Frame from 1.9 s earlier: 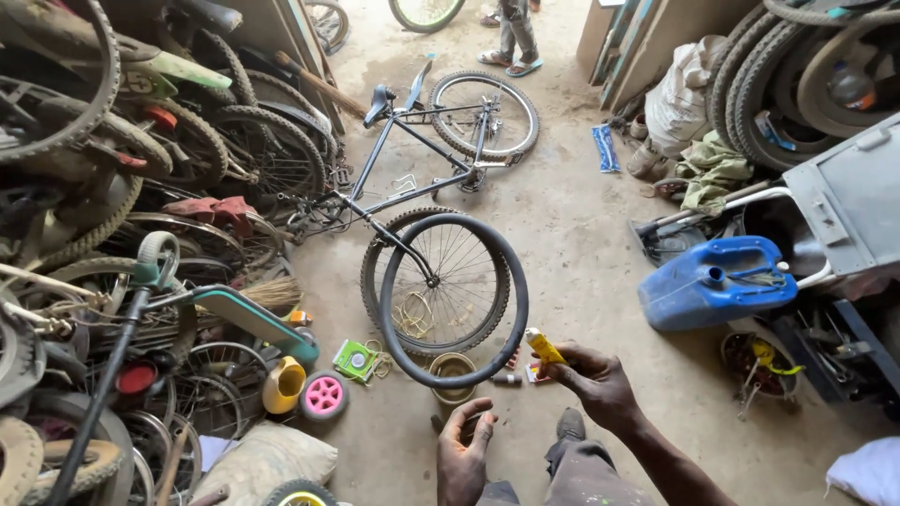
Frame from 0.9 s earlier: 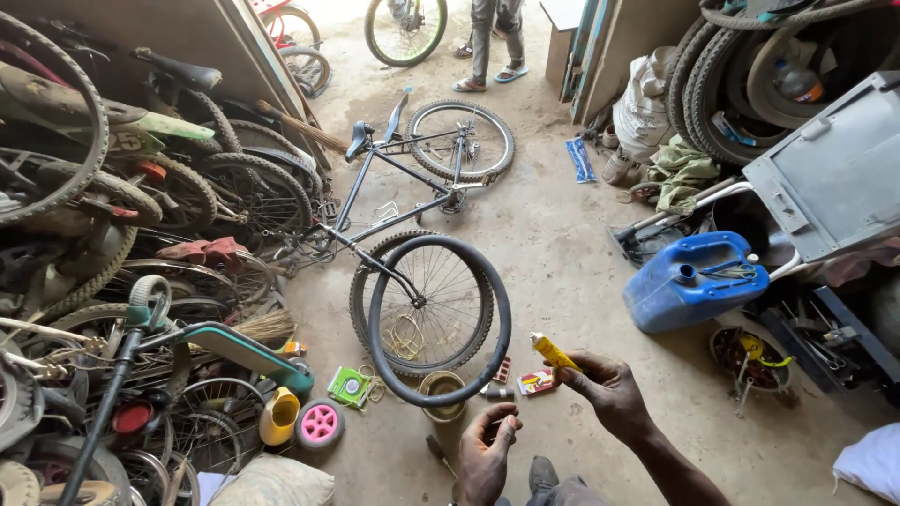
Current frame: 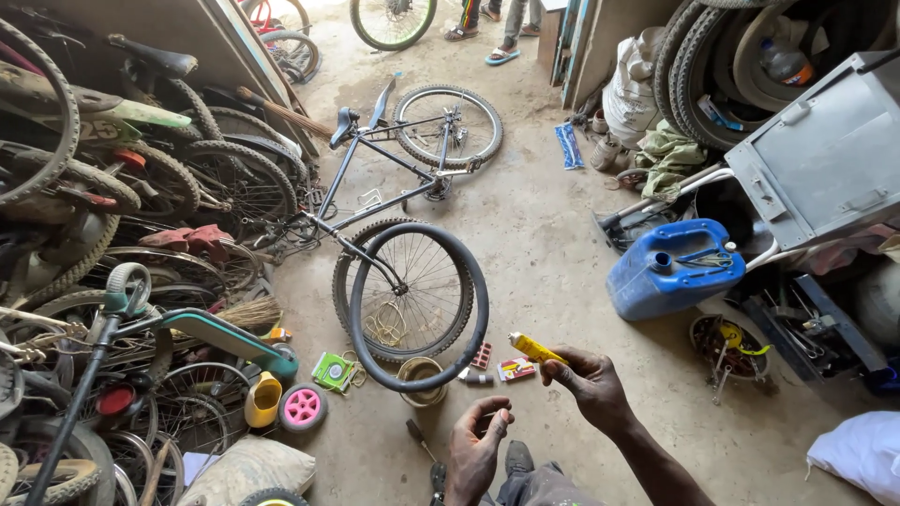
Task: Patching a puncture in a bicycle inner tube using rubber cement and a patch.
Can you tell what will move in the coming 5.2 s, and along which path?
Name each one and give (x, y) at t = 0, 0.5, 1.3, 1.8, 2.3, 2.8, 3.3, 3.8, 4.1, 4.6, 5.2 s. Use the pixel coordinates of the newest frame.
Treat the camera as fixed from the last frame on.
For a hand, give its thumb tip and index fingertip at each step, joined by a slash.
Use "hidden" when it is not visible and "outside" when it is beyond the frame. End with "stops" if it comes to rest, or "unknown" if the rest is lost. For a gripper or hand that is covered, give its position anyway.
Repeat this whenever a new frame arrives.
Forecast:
black bicycle inner tube: (463, 363) (463, 363) (463, 363) (463, 363) (463, 363) (461, 369) (422, 363) (411, 365) (420, 365) (394, 343) (416, 377)
yellow rubber cement tube: (533, 349) (537, 350) (550, 378) (464, 400) (423, 370) (436, 366) (437, 388) (419, 389) (417, 383) (419, 375) (407, 351)
left hand: (505, 415)/(508, 404) (508, 416)/(510, 405) (386, 448)/(387, 434) (386, 458)/(386, 449) (399, 414)/(398, 393) (405, 402)/(413, 386) (375, 406)/(377, 387) (363, 414)/(373, 392) (369, 407)/(381, 385) (359, 396)/(367, 373) (370, 413)/(386, 394)
right hand: (547, 368)/(536, 357) (551, 369)/(539, 358) (561, 397)/(551, 386) (473, 405)/(464, 393) (421, 382)/(418, 373) (437, 377)/(433, 366) (440, 400)/(434, 390) (418, 400)/(417, 392) (417, 394)/(414, 385) (417, 384)/(419, 375) (411, 362)/(408, 357)

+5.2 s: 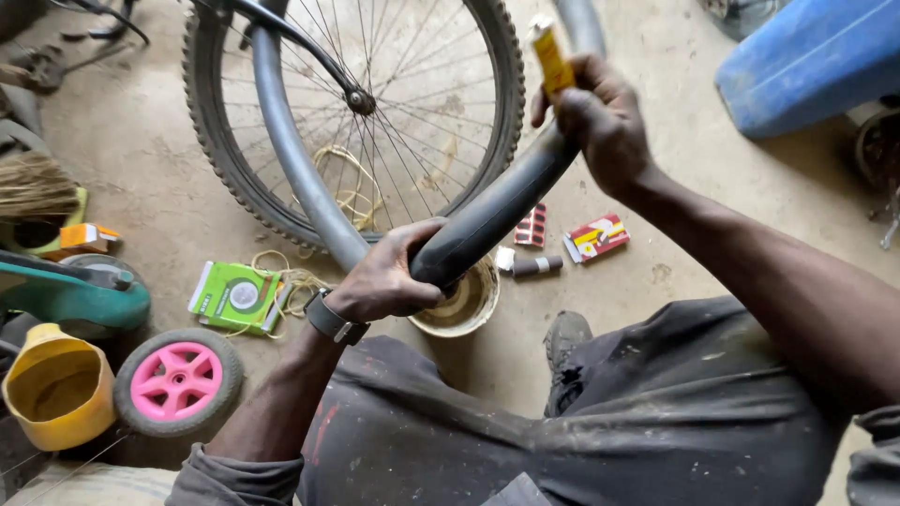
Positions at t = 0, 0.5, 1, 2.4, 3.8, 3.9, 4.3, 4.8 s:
black bicycle inner tube: (506, 197) (501, 211) (504, 153) (444, 288) (507, 257) stops
yellow rubber cement tube: (551, 59) (544, 93) hidden (452, 212) (509, 276) stops
left hand: (438, 296)/(468, 234) (434, 306)/(458, 270) (440, 306)/(466, 259) (415, 332)/(402, 279) (447, 350)/(445, 337) (446, 350)/(444, 338) (445, 351)/(441, 342) (447, 353)/(441, 345)
right hand: (566, 101)/(550, 84) (559, 112)/(540, 109) outside/(647, 12) (457, 227)/(456, 211) (525, 275)/(520, 267) (523, 276)/(519, 267) (529, 280)/(526, 273) (526, 281)/(524, 274)

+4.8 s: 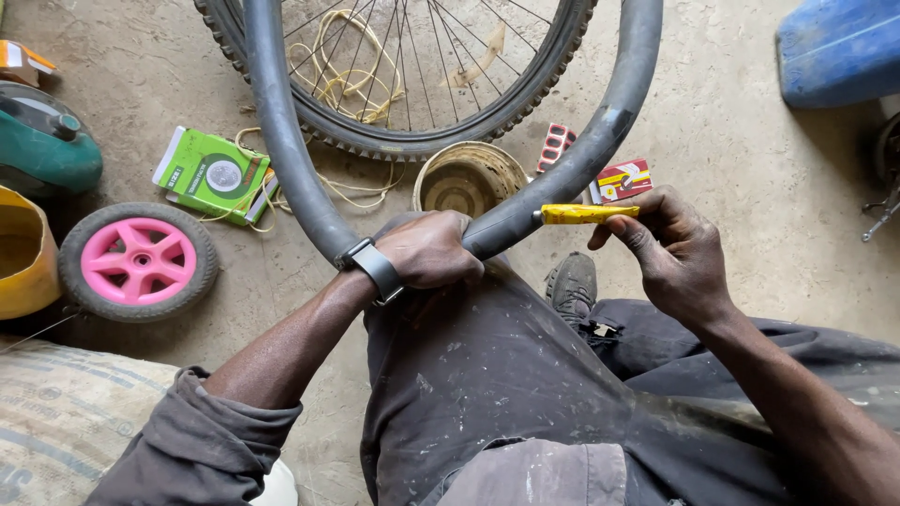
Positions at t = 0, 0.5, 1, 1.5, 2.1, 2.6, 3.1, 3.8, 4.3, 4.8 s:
yellow rubber cement tube: (585, 214) (587, 220) (578, 218) (566, 224) (578, 215) (577, 219) (582, 226) (640, 233) (598, 263) (556, 258)
left hand: (470, 280)/(459, 268) (471, 281)/(461, 269) (468, 279)/(461, 268) (465, 281)/(456, 268) (463, 279)/(458, 266) (463, 281)/(458, 266) (457, 275)/(457, 267) stops
right hand: (602, 218)/(600, 208) (600, 227)/(599, 215) (592, 225)/(592, 210) (586, 233)/(589, 219) (594, 229)/(598, 216) (599, 231)/(604, 219) (604, 244)/(612, 230) (654, 248)/(644, 213) (580, 311)/(568, 269) (534, 265)/(538, 202)

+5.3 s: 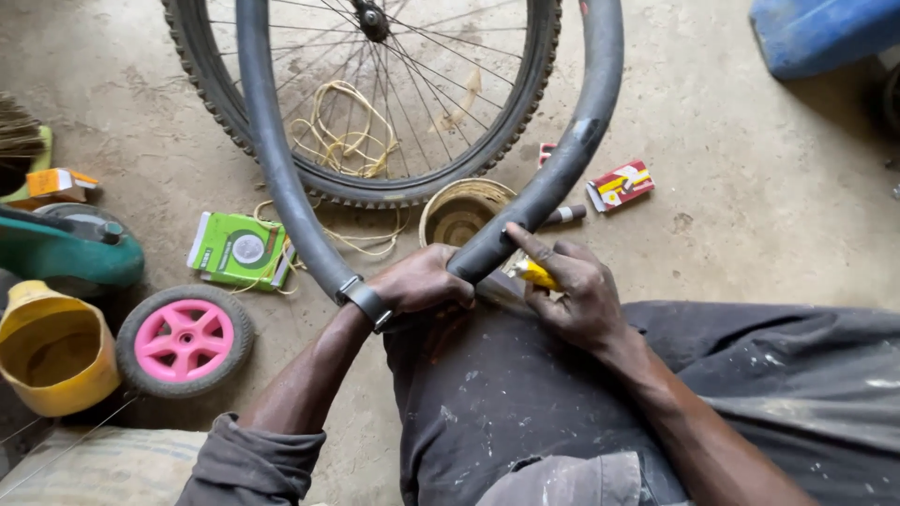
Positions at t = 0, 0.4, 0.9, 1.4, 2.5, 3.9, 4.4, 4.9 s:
yellow rubber cement tube: (534, 274) (531, 277) (522, 274) (521, 289) (528, 288) (516, 294) (534, 271) (524, 264)
right hand: (527, 291)/(508, 232) (531, 293)/(509, 231) (517, 289)/(505, 233) (518, 296)/(502, 235) (505, 294)/(511, 237) (508, 297)/(502, 235) (527, 283)/(518, 221) (512, 281)/(500, 219)

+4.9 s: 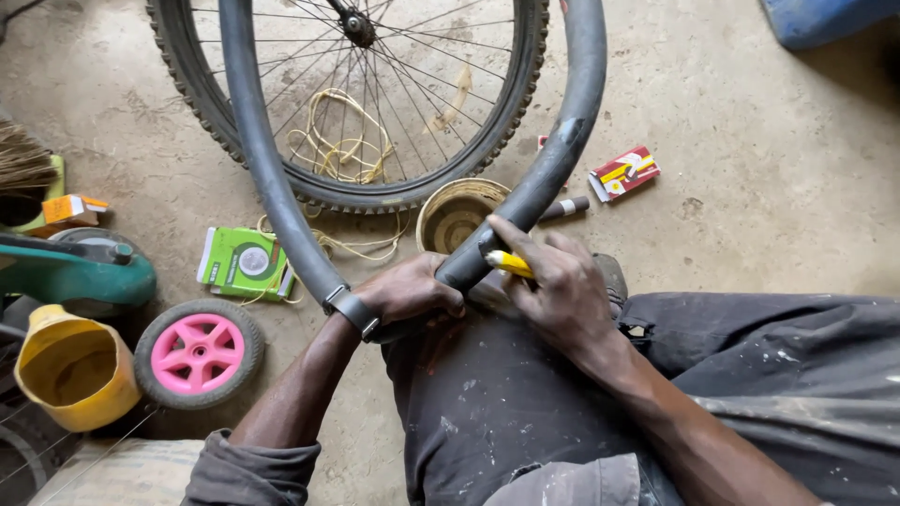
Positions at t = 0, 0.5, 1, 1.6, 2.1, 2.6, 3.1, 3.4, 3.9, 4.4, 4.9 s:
black bicycle inner tube: (525, 204) (514, 203) (515, 203) (516, 203) (516, 204) (512, 204) (517, 202) (506, 204) (511, 200) (570, 171) (584, 188)
yellow rubber cement tube: (512, 264) (524, 281) (497, 291) (498, 302) (513, 270) (481, 288) (510, 289) (494, 301) (557, 281) (823, 193) outside
left hand: (457, 313)/(455, 301) (459, 313)/(456, 300) (457, 312)/(454, 299) (454, 312)/(454, 299) (454, 315)/(453, 302) (453, 314)/(450, 301) (449, 312)/(449, 300) (446, 310)/(447, 298) (450, 308)/(452, 293) (501, 235)/(494, 218) (557, 254)/(537, 205)
right hand: (503, 281)/(484, 220) (510, 295)/(503, 236) (487, 296)/(480, 238) (491, 302)/(487, 241) (505, 278)/(498, 220) (481, 297)/(463, 238) (500, 297)/(491, 236) (491, 303)/(484, 244) (531, 284)/(521, 244) (764, 207)/(729, 185) (838, 145)/(782, 135)

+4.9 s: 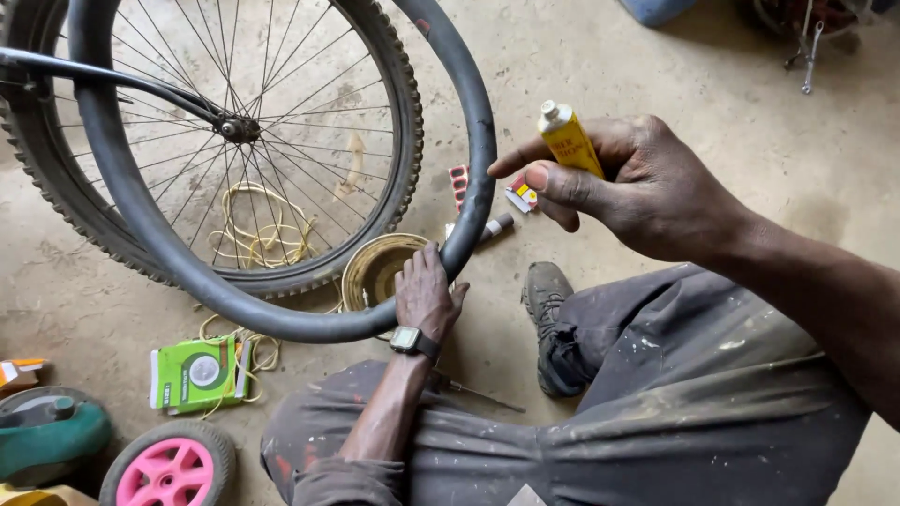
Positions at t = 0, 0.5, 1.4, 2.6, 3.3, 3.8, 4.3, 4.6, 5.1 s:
black bicycle inner tube: (472, 222) (465, 174) stops
yellow rubber cement tube: (570, 142) (519, 186) (450, 209) (454, 224) (455, 225) (512, 248) (475, 285) (461, 258) (461, 258)
sheet of red and black patches: (460, 186) (460, 186) (460, 186) (460, 186) (460, 186) (460, 186) (460, 186) (493, 170) (563, 137)
left hand: (464, 289)/(431, 249) (497, 204)/(468, 174) (455, 212)/(432, 193) (459, 223)/(413, 178) (479, 216)/(441, 179) (536, 232)/(516, 198) (488, 270)/(477, 251) (490, 277)/(473, 255) (515, 236)/(514, 220)
right hand: (536, 190)/(504, 186) (487, 211)/(503, 241) (504, 168)/(458, 159) (471, 203)/(461, 200) (475, 195)/(492, 220) (537, 217)/(543, 222) (494, 199)/(498, 195) (474, 194)/(471, 172) (579, 150)/(569, 150)

